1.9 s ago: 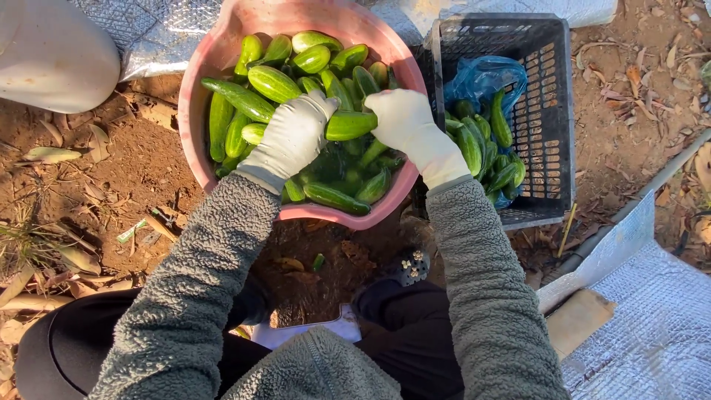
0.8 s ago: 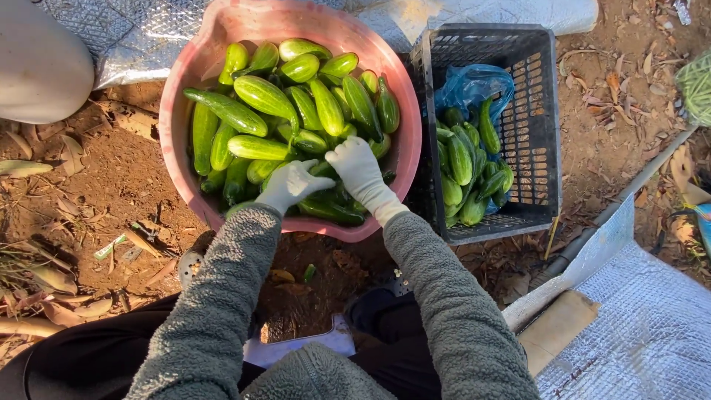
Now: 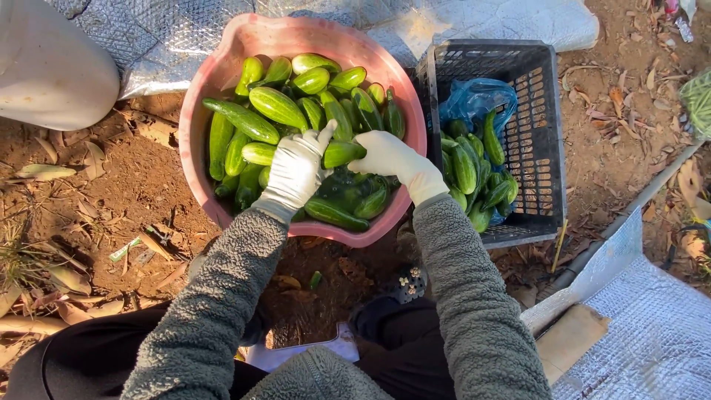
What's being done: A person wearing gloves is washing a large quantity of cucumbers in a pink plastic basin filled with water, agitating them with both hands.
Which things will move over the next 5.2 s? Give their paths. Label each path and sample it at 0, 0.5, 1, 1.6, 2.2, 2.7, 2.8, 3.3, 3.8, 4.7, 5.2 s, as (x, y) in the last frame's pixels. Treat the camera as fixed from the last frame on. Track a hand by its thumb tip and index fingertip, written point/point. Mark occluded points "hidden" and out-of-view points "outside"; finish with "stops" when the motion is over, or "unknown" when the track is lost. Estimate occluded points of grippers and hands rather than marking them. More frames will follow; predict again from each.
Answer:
short green cucumber: (339, 154) (335, 184) (335, 169) (356, 154) (335, 156) (335, 182) (333, 183) (336, 175) (341, 167) (336, 172) (335, 186)
left hand: (329, 170)/(334, 120) (333, 197)/(327, 168) (340, 180)/(323, 161) (336, 138)/(356, 123) (344, 161)/(334, 158) (332, 190)/(327, 166) (329, 194)/(328, 167) (337, 188)/(327, 163) (338, 184)/(330, 163) (338, 181)/(329, 162) (329, 196)/(327, 173)
right hand: (351, 164)/(354, 165) (350, 192)/(349, 188) (358, 167)/(353, 164) (359, 175)/(374, 172) (354, 162)/(341, 138) (349, 189)/(350, 179) (350, 191)/(349, 186) (354, 189)/(352, 163) (356, 174)/(350, 157) (351, 175)/(347, 166) (351, 189)/(348, 184)

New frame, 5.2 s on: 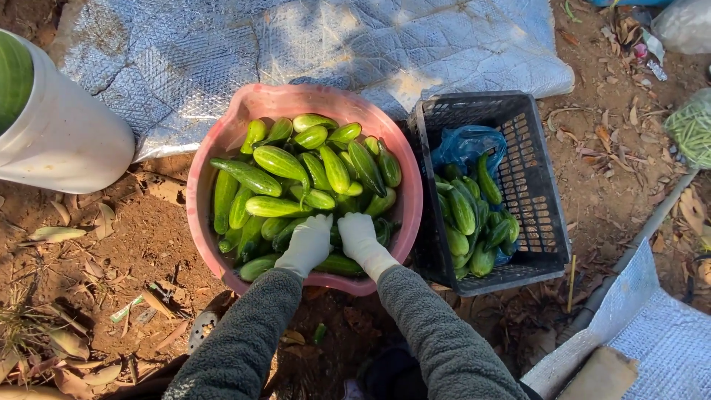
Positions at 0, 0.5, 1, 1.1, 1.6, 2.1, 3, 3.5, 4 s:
short green cucumber: (336, 234) (345, 211) (336, 218) (332, 219) (345, 218) (338, 233) (353, 193) (349, 196) (340, 215)
left hand: (330, 245)/(327, 223) (346, 221)/(337, 191) (336, 233)/(340, 201) (345, 198)/(334, 216) (340, 227)/(336, 196) (331, 245)/(331, 221) (350, 211)/(344, 176) (366, 212)/(347, 187) (344, 210)/(330, 200)
right hand: (351, 237)/(347, 233) (357, 217)/(357, 205) (356, 214)/(356, 201) (354, 212)/(347, 194) (350, 225)/(359, 220) (351, 234)/(350, 235) (373, 186)/(359, 170) (366, 200)/(349, 184) (357, 218)/(357, 211)

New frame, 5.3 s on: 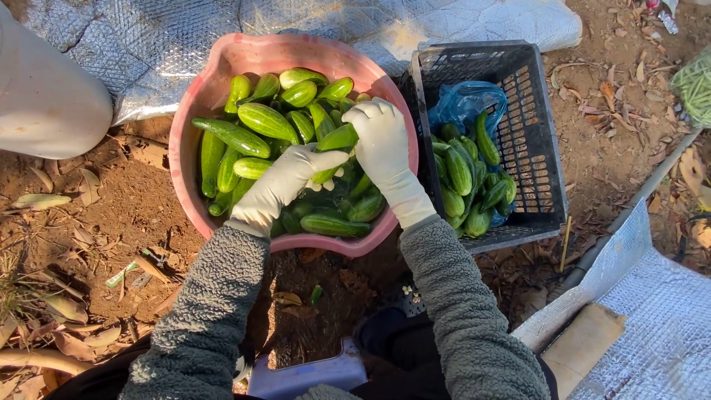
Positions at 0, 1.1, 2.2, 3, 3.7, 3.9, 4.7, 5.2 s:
short green cucumber: (337, 141) (481, 155) (486, 190) stops
plump green cucumber: (367, 207) (367, 207) (355, 203) (331, 192) (327, 163) (331, 163) (327, 178) (330, 196)
left hand: (345, 157)/(341, 156) (291, 186)/(271, 183) (337, 199)/(328, 194) (329, 205)/(324, 180) (344, 185)/(330, 175) (330, 172)/(326, 150) (332, 192)/(320, 170) (316, 198)/(324, 178)
right hand: (362, 126)/(341, 114) (464, 162)/(466, 168) (363, 200)/(362, 194) (353, 192)/(350, 193) (342, 162)/(344, 148) (341, 168)/(345, 160) (347, 179)/(342, 167) (350, 194)/(348, 199)

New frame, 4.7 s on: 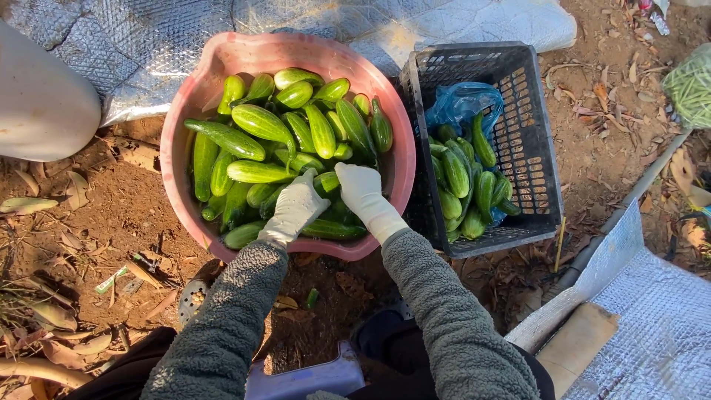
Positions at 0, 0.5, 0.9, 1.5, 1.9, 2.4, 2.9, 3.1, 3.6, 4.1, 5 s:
plump green cucumber: (327, 183) (329, 201) (331, 175) (344, 160) (331, 158) (330, 191) (325, 201) (329, 197) (335, 162) (329, 169) (320, 208)
left hand: (330, 197)/(319, 174) (315, 202)/(323, 182) (343, 200)/(336, 188) (329, 168)/(337, 121) (349, 170)/(329, 196) (327, 204)/(314, 180) (327, 212)/(311, 187) (333, 212)/(315, 166) (347, 174)/(321, 150) (321, 187)/(316, 152) (337, 186)/(320, 207)
right hand: (346, 183)/(340, 170) (348, 197)/(347, 202) (352, 171)/(348, 157) (341, 174)/(342, 155) (354, 158)/(333, 133) (351, 183)/(346, 183) (346, 198)/(343, 202) (344, 203)/(350, 212) (341, 137)/(352, 151) (322, 140)/(322, 132) (317, 180)/(324, 185)

